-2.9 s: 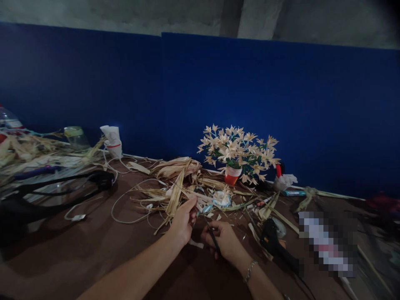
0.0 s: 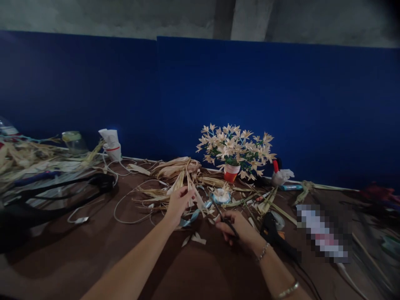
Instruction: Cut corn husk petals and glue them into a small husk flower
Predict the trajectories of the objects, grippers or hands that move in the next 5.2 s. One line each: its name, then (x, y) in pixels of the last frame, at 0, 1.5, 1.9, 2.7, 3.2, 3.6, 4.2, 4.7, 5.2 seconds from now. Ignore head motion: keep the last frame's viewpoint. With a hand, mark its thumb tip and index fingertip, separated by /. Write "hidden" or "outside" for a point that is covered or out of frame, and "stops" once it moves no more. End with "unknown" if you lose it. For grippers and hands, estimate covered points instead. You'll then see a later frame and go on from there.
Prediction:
black-handled scissors: (223, 219) (213, 223) (218, 217) (225, 214) (225, 213) (214, 222) (215, 221) (216, 221) (218, 224)
pale corn husk strip: (194, 193) (199, 195) (201, 200) (206, 205) (206, 204) (200, 198) stops
left hand: (195, 190)/(194, 194) (197, 192)/(197, 199) (204, 196)/(204, 205) (214, 209)/(213, 208) (209, 200)/(205, 205) (202, 193)/(200, 196) (203, 195)/(201, 197) (203, 194)/(202, 196) (201, 193)/(204, 195)
right hand: (215, 225)/(218, 224) (204, 225)/(207, 228) (211, 216)/(210, 221) (216, 210)/(218, 216) (216, 209)/(217, 216) (205, 225)/(205, 226) (206, 223)/(207, 226) (207, 223)/(210, 226) (208, 227)/(212, 230)

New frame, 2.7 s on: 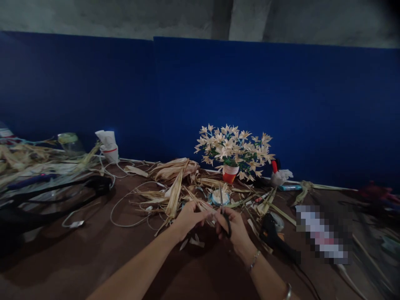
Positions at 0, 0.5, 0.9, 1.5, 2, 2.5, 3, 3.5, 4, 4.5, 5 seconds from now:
black-handled scissors: (224, 216) (223, 215) (213, 225) (213, 223) (215, 224) (217, 226) (218, 229) stops
pale corn husk strip: (204, 207) (204, 206) (198, 200) (199, 200) (197, 200) stops
left hand: (213, 211)/(211, 210) (207, 202)/(204, 207) (201, 195)/(198, 198) (202, 196)/(199, 199) (201, 196)/(200, 198) (199, 195)/(203, 196) (202, 198)/(203, 203) (197, 194)/(199, 199) stops
right hand: (214, 212)/(217, 218) (214, 211)/(216, 218) (203, 227)/(204, 228) (204, 226)/(206, 228) (205, 225)/(208, 229) (207, 230)/(211, 233) (210, 235)/(215, 238) stops

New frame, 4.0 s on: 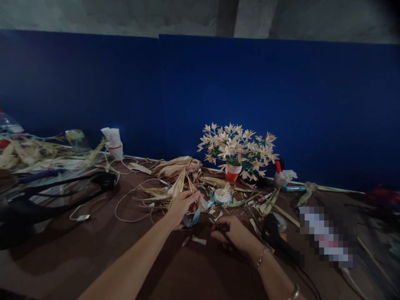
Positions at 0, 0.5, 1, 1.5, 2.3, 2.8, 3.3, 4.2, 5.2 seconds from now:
black-handled scissors: (219, 228) (220, 229) (221, 228) (222, 227) (222, 225) (221, 225) (232, 213) (229, 219) (234, 221)
pale corn husk strip: (198, 196) (198, 196) (197, 196) (198, 197) (203, 198) (201, 199) (189, 192) hidden hidden
left hand: (201, 192)/(202, 197) (201, 193)/(203, 198) (201, 193)/(203, 196) (200, 191)/(203, 194) (202, 193)/(204, 193) (205, 197)/(204, 201) (196, 191)/(196, 191) (209, 201)/(211, 202) (208, 197)/(209, 198)
right hand: (212, 235)/(214, 235) (211, 234)/(214, 233) (213, 235)/(215, 235) (214, 232)/(215, 233) (211, 227)/(214, 228) (210, 226)/(214, 227) (222, 210)/(224, 206) (231, 238)/(233, 220) (233, 238)/(237, 225)

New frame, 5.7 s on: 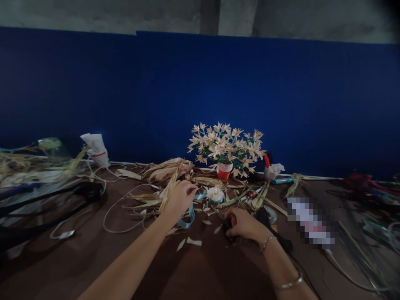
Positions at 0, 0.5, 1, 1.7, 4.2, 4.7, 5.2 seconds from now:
small corn husk petal: (197, 191) (208, 209) (209, 212) (210, 208) hidden hidden hidden
left hand: (194, 189)/(197, 189) (209, 217)/(211, 215) (207, 215)/(208, 218) (207, 211)/(208, 215) (196, 194)/(199, 189) (198, 201)/(201, 197) (199, 209)/(205, 206)
right hand: (232, 234)/(226, 221) (217, 215)/(210, 210) (215, 214)/(213, 217) (217, 210)/(213, 206) unknown

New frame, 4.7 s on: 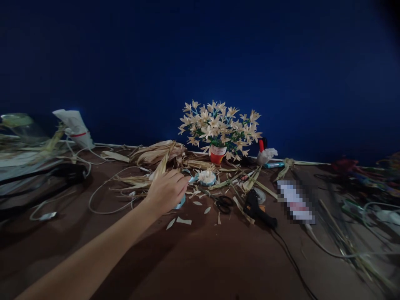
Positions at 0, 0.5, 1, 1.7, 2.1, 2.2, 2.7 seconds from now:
small corn husk petal: hidden hidden (198, 196) (197, 197) (200, 196) (216, 185) (198, 194)
left hand: (187, 183)/(191, 179) (189, 191)/(195, 188) (189, 199)/(194, 200) (193, 199)/(195, 204) (192, 195)/(193, 202) (190, 193)/(191, 199) (191, 193)/(190, 198)

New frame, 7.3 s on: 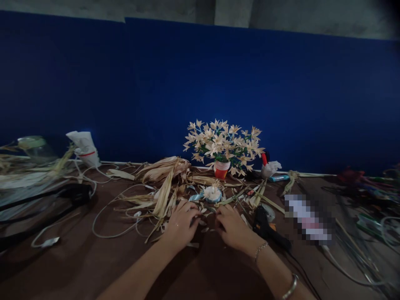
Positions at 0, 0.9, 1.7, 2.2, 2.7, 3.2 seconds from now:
right hand: (219, 225)/(217, 228) (211, 219)/(208, 222) (211, 216)/(208, 217) (214, 219)/(214, 225) (213, 219)/(211, 221) (212, 213)/(208, 212)

